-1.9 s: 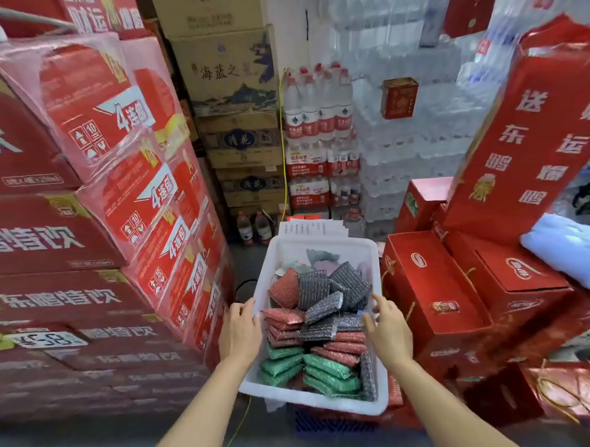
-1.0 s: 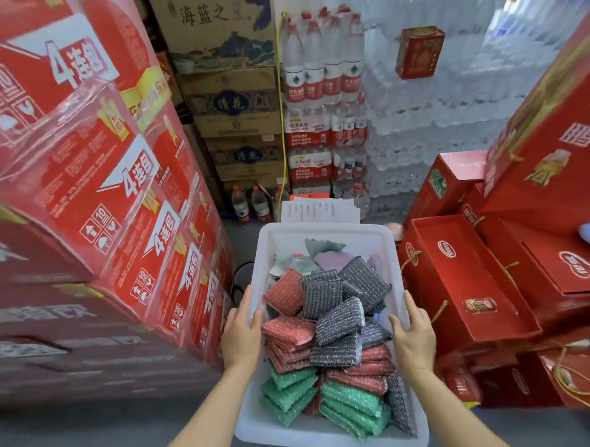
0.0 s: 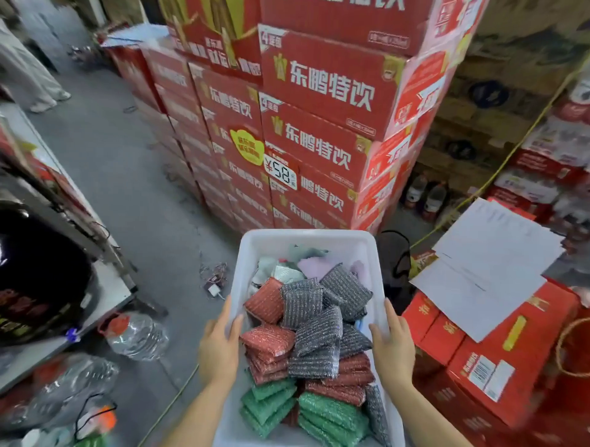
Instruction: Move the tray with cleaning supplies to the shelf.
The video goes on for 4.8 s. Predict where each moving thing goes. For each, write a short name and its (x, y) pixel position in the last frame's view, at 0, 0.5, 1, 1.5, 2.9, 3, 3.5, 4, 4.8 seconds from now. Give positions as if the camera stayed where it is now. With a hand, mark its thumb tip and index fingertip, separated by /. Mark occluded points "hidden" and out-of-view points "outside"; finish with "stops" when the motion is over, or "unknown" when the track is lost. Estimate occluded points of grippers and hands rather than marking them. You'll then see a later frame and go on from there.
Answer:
white plastic tray of cleaning supplies: (310, 339) (233, 266) (188, 197) (149, 162) (58, 93) (52, 88) (17, 66) outside outside
gray scouring sponge: (302, 307) (207, 233) (162, 159) (123, 122) (24, 55) (18, 51) outside outside outside
gray scouring sponge: (319, 330) (229, 248) (183, 172) (144, 132) (43, 64) (36, 59) (1, 37) outside outside
gray scouring sponge: (377, 413) (297, 296) (248, 209) (207, 164) (103, 93) (96, 90) (61, 64) outside outside
left hand: (238, 314)/(228, 293) (148, 257)/(133, 245) (112, 185)/(95, 179) (80, 145)/(61, 140) outside outside outside outside outside
right hand: (374, 321)/(387, 297) (271, 224)/(278, 202) (214, 149)/(219, 130) (171, 112)/(173, 97) (69, 52)/(67, 44) (61, 48)/(60, 39) (20, 25)/(19, 17) outside outside

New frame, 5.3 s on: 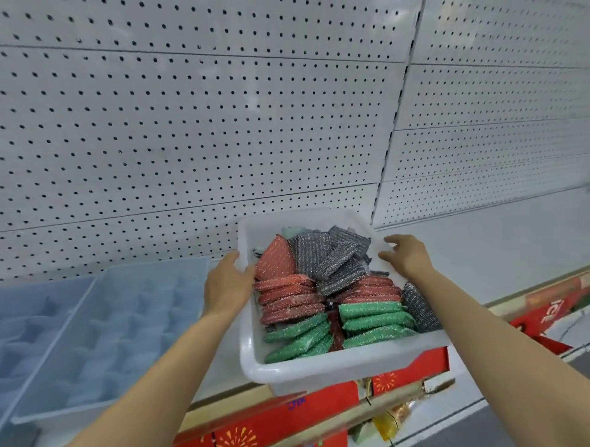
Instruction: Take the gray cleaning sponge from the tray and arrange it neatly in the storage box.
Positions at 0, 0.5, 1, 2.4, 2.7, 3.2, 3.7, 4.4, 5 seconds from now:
gray scouring sponge: (312, 251) (323, 243) (313, 231) outside outside (2, 297) (2, 305) outside (6, 303)
gray scouring sponge: (336, 260) (335, 257) (344, 248) (58, 249) (56, 277) (21, 292) (31, 284) outside outside
left hand: (251, 263)/(235, 249) (323, 238)/(325, 213) (318, 233)/(318, 215) outside outside outside/(3, 282) outside outside outside
right hand: (379, 253)/(386, 239) (356, 255)/(333, 242) (366, 247)/(357, 229) (86, 245)/(58, 219) (78, 273)/(62, 248) (48, 291)/(27, 266) (52, 281)/(38, 258) (8, 305)/outside (13, 306)/(22, 273)

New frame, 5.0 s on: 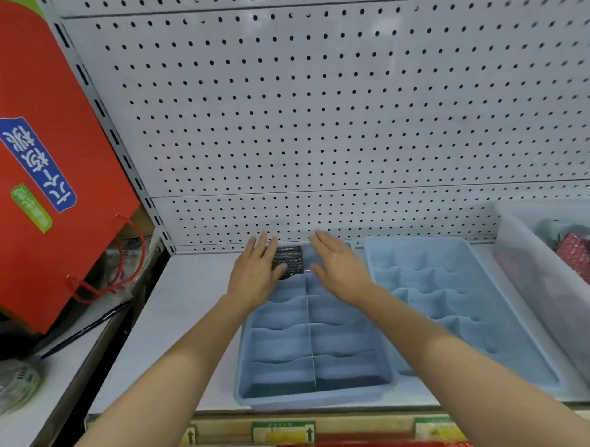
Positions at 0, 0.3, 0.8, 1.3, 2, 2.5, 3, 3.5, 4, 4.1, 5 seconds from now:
gray scouring sponge: hidden outside outside outside outside (459, 205) (294, 249) (300, 259) (305, 259) (306, 258) (286, 260)
gray scouring sponge: hidden hidden hidden hidden outside outside (503, 217) (363, 236) (344, 245) (343, 252) (356, 260)
left hand: (284, 262)/(273, 236) (344, 317)/(329, 275) (412, 385)/(414, 338) outside/(568, 288) outside (498, 209)/(503, 176) (298, 249)/(305, 228) (300, 268)/(307, 239) (305, 262)/(303, 234) (306, 264)/(302, 233) (575, 239)/(567, 216)
right hand: (312, 261)/(313, 233) (396, 324)/(398, 290) (459, 373)/(445, 350) outside outside outside (499, 212)/(496, 184) (370, 239)/(360, 211) (351, 242)/(339, 223) (349, 246)/(338, 228) outside

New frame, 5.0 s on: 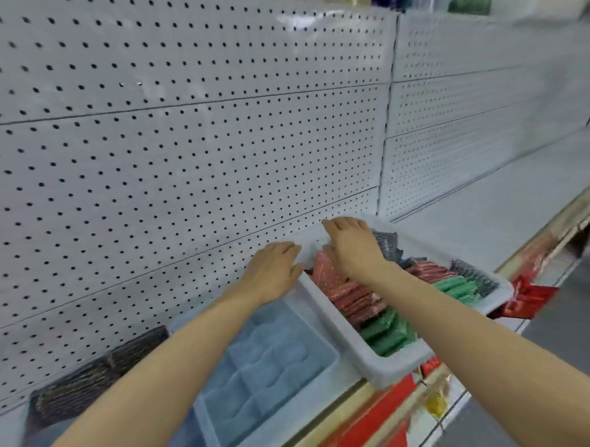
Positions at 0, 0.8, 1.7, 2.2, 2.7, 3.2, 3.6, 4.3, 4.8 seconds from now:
gray scouring sponge: (74, 392) (74, 392) (74, 392) (74, 392) (74, 392) (93, 381) (107, 373) (109, 377) (101, 382)
gray scouring sponge: (385, 246) (362, 220) (135, 342) (130, 357) (138, 356) (121, 372) hidden hidden hidden
gray scouring sponge: hidden (371, 254) (213, 278) (178, 310) (171, 319) (147, 335) (145, 353) (139, 360) (154, 355)
left hand: (301, 261)/(298, 243) (352, 232)/(346, 219) (134, 336)/(140, 309) (138, 343)/(149, 325) (151, 342)/(145, 328) (138, 362)/(136, 344) (105, 389)/(98, 340) (109, 392)/(97, 348) (205, 307)/(200, 278)
right hand: (325, 242)/(325, 218) (372, 254)/(371, 241) (215, 277)/(190, 256) (176, 309)/(152, 287) (168, 315)/(145, 295) (145, 327)/(119, 310) (154, 341)/(123, 337) (127, 377)/(135, 330) (216, 291)/(223, 255)

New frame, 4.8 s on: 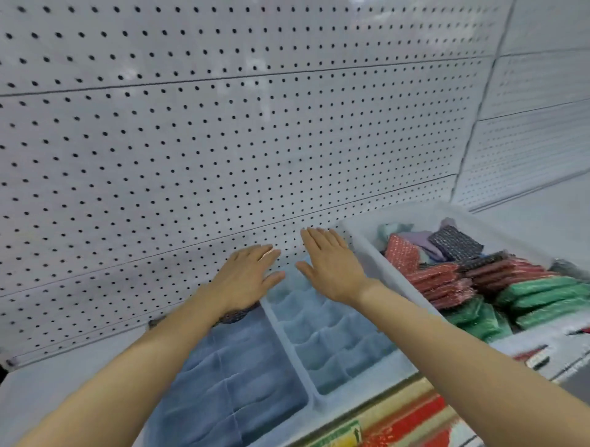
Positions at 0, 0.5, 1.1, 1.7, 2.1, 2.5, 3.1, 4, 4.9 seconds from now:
gray scouring sponge: hidden hidden (436, 271) (407, 206) (253, 252) (185, 332) (190, 358) hidden hidden
gray scouring sponge: (455, 244) (455, 244) (474, 250) (450, 223) (325, 252) (253, 289) (186, 333) hidden hidden
left hand: (290, 271)/(279, 245) (446, 243)/(436, 237) (444, 247)/(453, 236) (411, 203)/(408, 189) (258, 247)/(258, 220) (186, 329)/(193, 302) (167, 306)/(179, 299) (272, 288)/(261, 257) (452, 268)/(461, 267)
right hand: (297, 258)/(304, 226) (479, 227)/(481, 197) (488, 246)/(481, 227) (466, 212)/(454, 189) (347, 245)/(323, 212) (275, 290)/(262, 271) (207, 326)/(185, 307) (296, 278)/(296, 245) (582, 263)/(581, 233)

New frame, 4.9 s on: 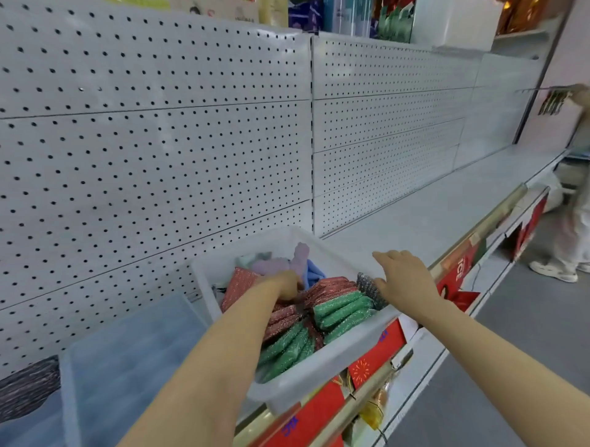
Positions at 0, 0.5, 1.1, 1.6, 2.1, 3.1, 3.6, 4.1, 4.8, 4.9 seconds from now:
gray scouring sponge: hidden (288, 253) (34, 323) outside outside outside outside hidden hidden hidden
gray scouring sponge: (371, 289) (354, 266) (192, 278) outside outside (21, 398) stops
gray scouring sponge: hidden hidden hidden hidden hidden hidden hidden (327, 308) (295, 303) (295, 301)
left hand: (291, 294)/(303, 290) (285, 243)/(280, 231) (69, 298)/(79, 278) outside outside (27, 369)/outside (289, 294)/(291, 295) (316, 310)/(319, 298) (283, 283)/(288, 276) (276, 284)/(284, 277)
right hand: (373, 274)/(373, 248) (365, 262)/(363, 250) (209, 270)/(189, 242) (42, 381)/(0, 354) (32, 389)/outside (72, 367)/(68, 338) (290, 259)/(289, 233) (335, 269)/(332, 256) (319, 262)/(307, 264) (318, 265)/(307, 268)

